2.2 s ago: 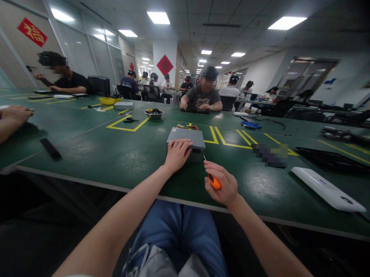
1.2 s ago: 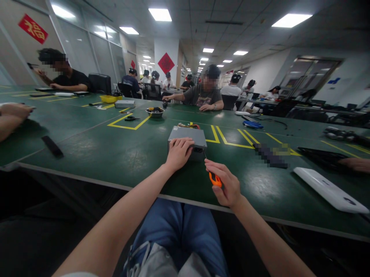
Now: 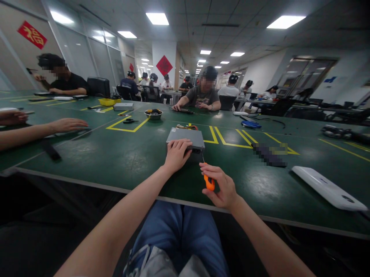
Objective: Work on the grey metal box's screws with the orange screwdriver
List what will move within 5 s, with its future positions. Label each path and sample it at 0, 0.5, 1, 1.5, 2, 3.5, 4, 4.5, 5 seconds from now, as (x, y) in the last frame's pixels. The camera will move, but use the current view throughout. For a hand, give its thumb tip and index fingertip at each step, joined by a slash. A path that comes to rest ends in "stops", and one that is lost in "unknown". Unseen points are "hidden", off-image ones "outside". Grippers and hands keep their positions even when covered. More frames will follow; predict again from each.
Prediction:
orange screwdriver: (208, 178) (206, 179) (203, 178) (203, 179) (204, 178) (206, 175) (206, 178) (200, 180) (198, 180)
right hand: (205, 190)/(204, 174) (201, 190)/(203, 177) (199, 191)/(200, 178) (198, 192)/(200, 178) (200, 193)/(203, 178) (202, 190)/(204, 174) (201, 189)/(203, 175) (198, 191)/(192, 180) (195, 190)/(190, 179)

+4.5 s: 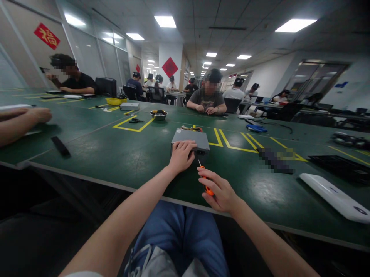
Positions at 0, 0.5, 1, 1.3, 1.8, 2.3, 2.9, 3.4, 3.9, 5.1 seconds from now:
orange screwdriver: (206, 182) (204, 182) (199, 176) (201, 178) (198, 180) (197, 182) (199, 179) (198, 179) (200, 178) (201, 179)
left hand: (193, 152)/(198, 147) (193, 153)/(198, 147) (197, 154)/(197, 155) (197, 154)/(198, 153) (192, 151)/(198, 145) stops
right hand: (204, 194)/(198, 182) (200, 192)/(196, 181) (193, 193)/(193, 176) (199, 191)/(194, 175) (195, 194)/(189, 178) (195, 194)/(191, 179) (195, 195)/(196, 178) (195, 196)/(196, 178) (198, 195)/(194, 177) (195, 194)/(198, 179)

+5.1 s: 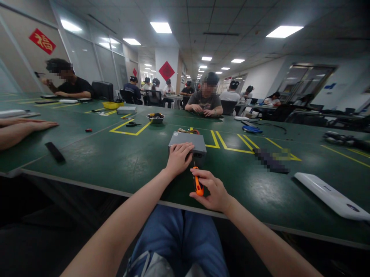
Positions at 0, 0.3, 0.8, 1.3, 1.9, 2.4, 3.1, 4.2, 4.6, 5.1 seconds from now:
orange screwdriver: (198, 182) (197, 181) (196, 183) (196, 182) (197, 181) (197, 182) (208, 186) (209, 183) stops
right hand: (192, 197)/(194, 182) (194, 196)/(190, 182) (193, 197)/(193, 183) (193, 197)/(194, 183) (193, 199)/(194, 180) (194, 196)/(192, 180) (205, 192)/(200, 179) (208, 196)/(204, 179) (208, 195)/(201, 185) (207, 195)/(204, 180)

